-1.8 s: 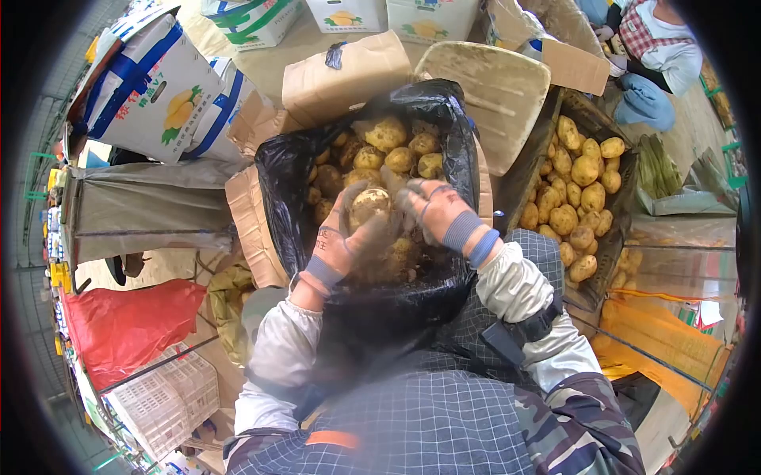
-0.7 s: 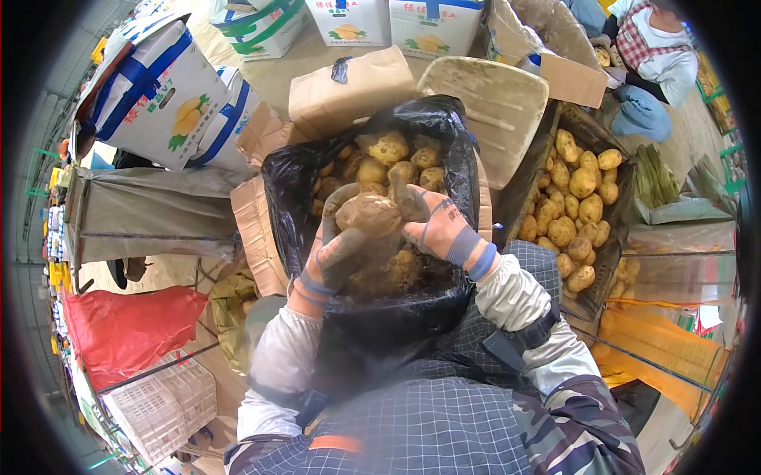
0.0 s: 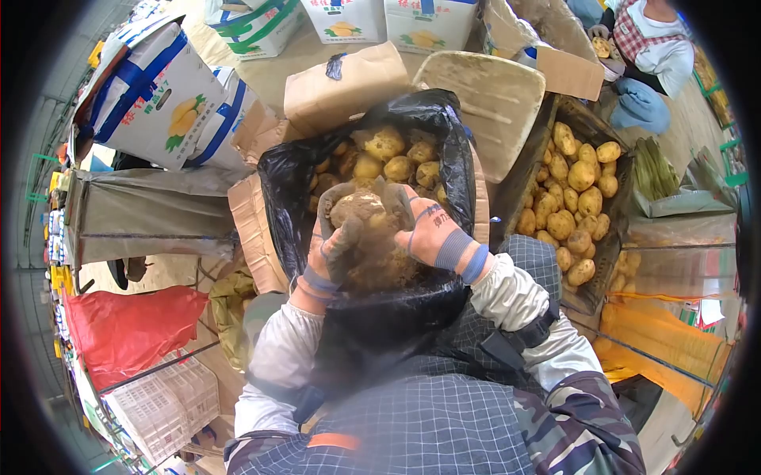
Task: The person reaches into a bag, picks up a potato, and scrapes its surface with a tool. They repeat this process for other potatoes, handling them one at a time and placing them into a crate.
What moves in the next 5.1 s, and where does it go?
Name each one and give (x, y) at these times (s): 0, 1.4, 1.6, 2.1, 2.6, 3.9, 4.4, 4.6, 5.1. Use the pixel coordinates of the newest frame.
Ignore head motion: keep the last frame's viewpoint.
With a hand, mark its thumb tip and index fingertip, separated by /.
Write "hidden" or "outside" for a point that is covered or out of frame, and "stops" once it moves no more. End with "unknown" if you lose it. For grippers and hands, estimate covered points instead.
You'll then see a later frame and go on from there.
wooden-handled knife: (402, 214) (388, 273) (392, 268) (402, 233) (399, 244) (681, 236) (601, 261) (440, 279) (407, 243)
dirt-patched round potato: (360, 215) (365, 201) (365, 199) (349, 217) (357, 227) (730, 214) hidden hidden hidden
oval yellow potato: hidden hidden hidden hidden hidden (351, 215) (325, 225) (326, 230) (350, 229)
left hand: (350, 223)/(353, 186) (325, 191)/(329, 181) (370, 217)/(341, 164) (334, 204)/(345, 187) (331, 199)/(353, 199) (339, 198)/(352, 181) (284, 204)/(320, 192) (299, 225)/(315, 198) (314, 212)/(327, 195)
right hand: (395, 235)/(396, 185) (387, 180)/(363, 196) (395, 178)/(370, 195) (366, 207)/(365, 189) (367, 234)/(361, 213) (723, 229)/(724, 222) (636, 183)/(621, 173) (392, 233)/(378, 221) (374, 244)/(365, 190)

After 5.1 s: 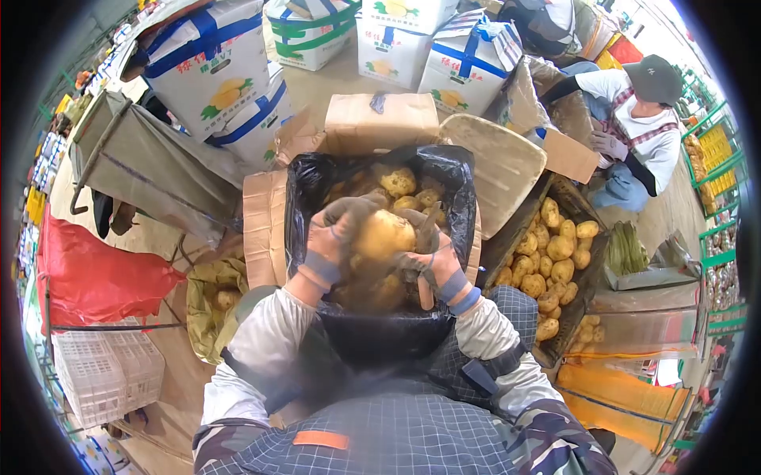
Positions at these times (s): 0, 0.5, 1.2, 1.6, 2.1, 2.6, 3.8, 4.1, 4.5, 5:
wooden-handled knife: (426, 261) (417, 287) (455, 258) (453, 268) (643, 291) (635, 314) (486, 282) (431, 259) (417, 257) (417, 229)
oval yellow potato: (384, 237) (399, 217) (392, 234) (475, 189) (693, 270) hidden hidden hidden hidden hidden
long yellow potato: hidden hidden hidden hidden hidden hidden (405, 286) (393, 270) (385, 262) (381, 254)
left hand: (363, 214)/(373, 204) (390, 233)/(391, 194) (381, 242)/(386, 204) (389, 226)/(389, 210) (431, 264)/(436, 223) (434, 247)/(415, 210) (413, 283)/(395, 272) (376, 268)/(393, 245) (376, 276)/(377, 237) (372, 264)/(372, 229)
right hand: (399, 256)/(401, 211) (434, 216)/(400, 222) (448, 216)/(446, 213) (484, 200)/(468, 201) (692, 294)/(686, 271) (685, 279)/(677, 258) (480, 254)/(474, 246) (437, 269)/(434, 255) (425, 262)/(421, 257) (428, 244)/(428, 240)

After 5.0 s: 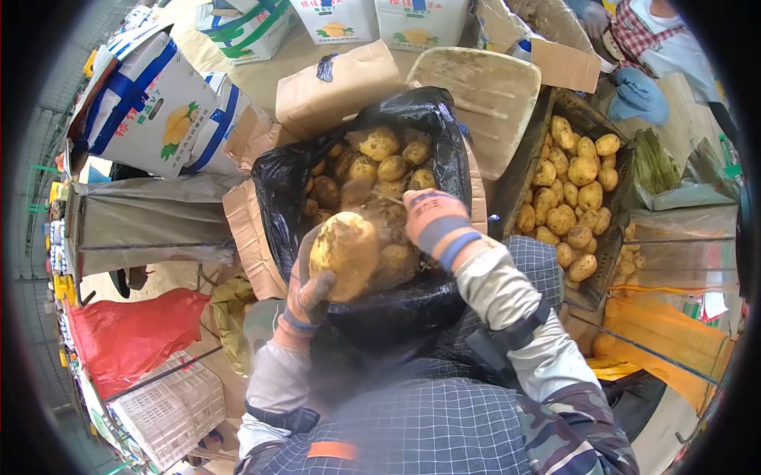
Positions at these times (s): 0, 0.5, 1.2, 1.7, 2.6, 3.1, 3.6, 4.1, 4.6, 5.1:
wooden-handled knife: (398, 199) (388, 231) (380, 216) (398, 256) (394, 294) (383, 289) (384, 301) (379, 273) (397, 222) (406, 250)
long yellow potato: (345, 254) (329, 254) (336, 245) (328, 238) (348, 297) (338, 282) (341, 280) (340, 257) (347, 232) (355, 206)
left hand: (328, 275)/(334, 224) (312, 285)/(318, 224) (313, 256)/(323, 215) (298, 257)/(323, 220) (318, 269)/(328, 248) (329, 257)/(320, 236) (320, 250)/(319, 237) (305, 218)/(316, 207) (319, 246)/(323, 202) (297, 215)/(312, 190)
right hand: (414, 214)/(416, 207) (400, 230)/(394, 223) (392, 224)/(389, 222) (354, 253)/(348, 220) (379, 318)/(344, 276) (370, 306)/(341, 275) (373, 295)/(339, 260) (359, 280)/(339, 249) (365, 258)/(367, 202) (370, 234)/(367, 203)

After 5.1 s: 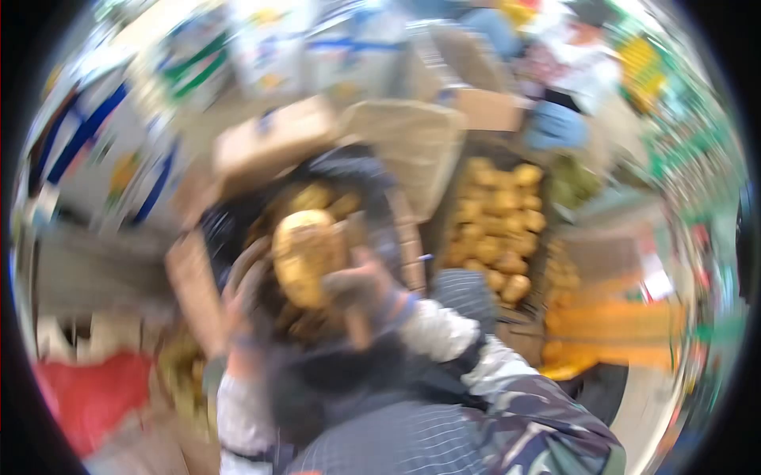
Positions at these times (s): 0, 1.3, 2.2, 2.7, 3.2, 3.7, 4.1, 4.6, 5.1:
wooden-handled knife: (357, 291) (368, 253) (372, 231) (359, 232) (323, 244) (335, 240) (327, 261) (337, 232) (341, 248)
large muddy potato: (312, 198) hidden (287, 202) (287, 238) (284, 285) (313, 302) (285, 294) (300, 293) (295, 290)
left hand: (256, 266)/(266, 243) (331, 203)/(297, 188) (280, 190)/(290, 194) (249, 231)/(285, 227) (261, 284)/(280, 265) (304, 309)/(309, 283) (274, 296)/(274, 277) (283, 307)/(286, 275) (276, 308)/(282, 270)
right hand: (326, 280)/(317, 252) (358, 217)/(349, 213) (360, 203)/(345, 199) (343, 198)/(339, 196) (336, 250)/(328, 240) (346, 250)/(346, 242) (337, 266)/(328, 254) (341, 240)/(340, 227) (318, 261)/(312, 237)

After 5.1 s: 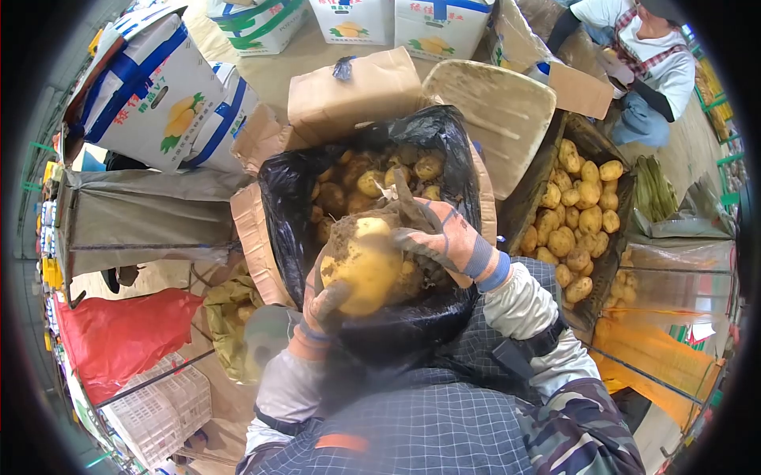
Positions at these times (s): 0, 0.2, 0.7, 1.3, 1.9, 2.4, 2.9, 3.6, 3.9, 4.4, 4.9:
wooden-handled knife: (422, 226) (423, 225) (428, 229) (413, 234) (502, 228) (499, 170) (554, 177) (427, 247) (409, 247) (394, 209) (403, 211)
large muddy potato: (361, 261) (363, 263) (363, 261) (354, 253) (450, 136) (484, 135) (432, 97) stops
smooth yellow potato: (371, 183) (371, 183) (371, 183) (371, 183) (371, 183) (371, 183) (361, 187) (389, 223) (353, 216) (366, 235) (357, 225)
left hand: (339, 286)/(351, 238) (342, 286)/(351, 239) (333, 278)/(355, 240) (310, 256)/(359, 233) (424, 121)/(414, 91) (375, 199)/(362, 175) (366, 184)/(348, 170) (348, 231)/(353, 208) (369, 246)/(351, 188) (369, 261)/(366, 201) (377, 260)/(355, 185)
right hand: (396, 239)/(389, 207) (400, 248)/(392, 207) (398, 235)/(388, 215) (383, 233)/(376, 213) (500, 125)/(478, 125) (503, 135)/(497, 139) (552, 137)/(528, 137) (418, 211)/(395, 217) (392, 215)/(378, 212) (412, 211)/(393, 192) (407, 218)/(406, 201)

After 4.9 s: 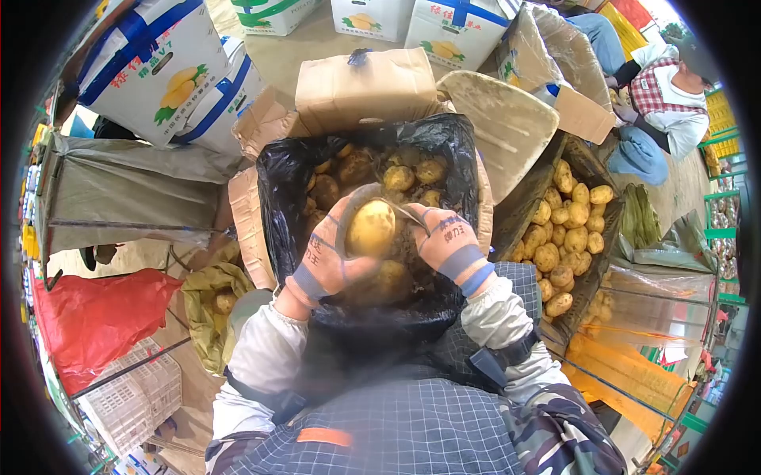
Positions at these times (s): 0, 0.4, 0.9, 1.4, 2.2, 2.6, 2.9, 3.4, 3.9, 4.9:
wooden-handled knife: (410, 216) (419, 241) (424, 248) (451, 261) (457, 254) (613, 284) (712, 318) (522, 284) (437, 271) (516, 278)
smooth yellow potato: (371, 228) (377, 225) (385, 233) (418, 251) (454, 194) (630, 239) (730, 307) hidden hidden hidden
speckled yellow potato: hidden hidden hidden hidden hidden hidden hidden (393, 256) (392, 247) (524, 205)
left hand: (391, 267)/(373, 186) (384, 246)/(370, 189) (352, 211)/(356, 189) (391, 249)/(396, 217) (339, 216)/(337, 196) (351, 244)/(358, 210) (356, 237)/(349, 205) (354, 243)/(388, 235) (376, 251)/(372, 209) (349, 243)/(353, 239)
right hand: (415, 224)/(414, 206) (398, 219)/(385, 204) (409, 232)/(395, 226) (452, 261)/(422, 221) (474, 219)/(463, 204) (636, 265)/(634, 247) (730, 322)/(730, 313) (508, 267)/(487, 238) (423, 248)/(400, 228) (557, 209)/(518, 201)

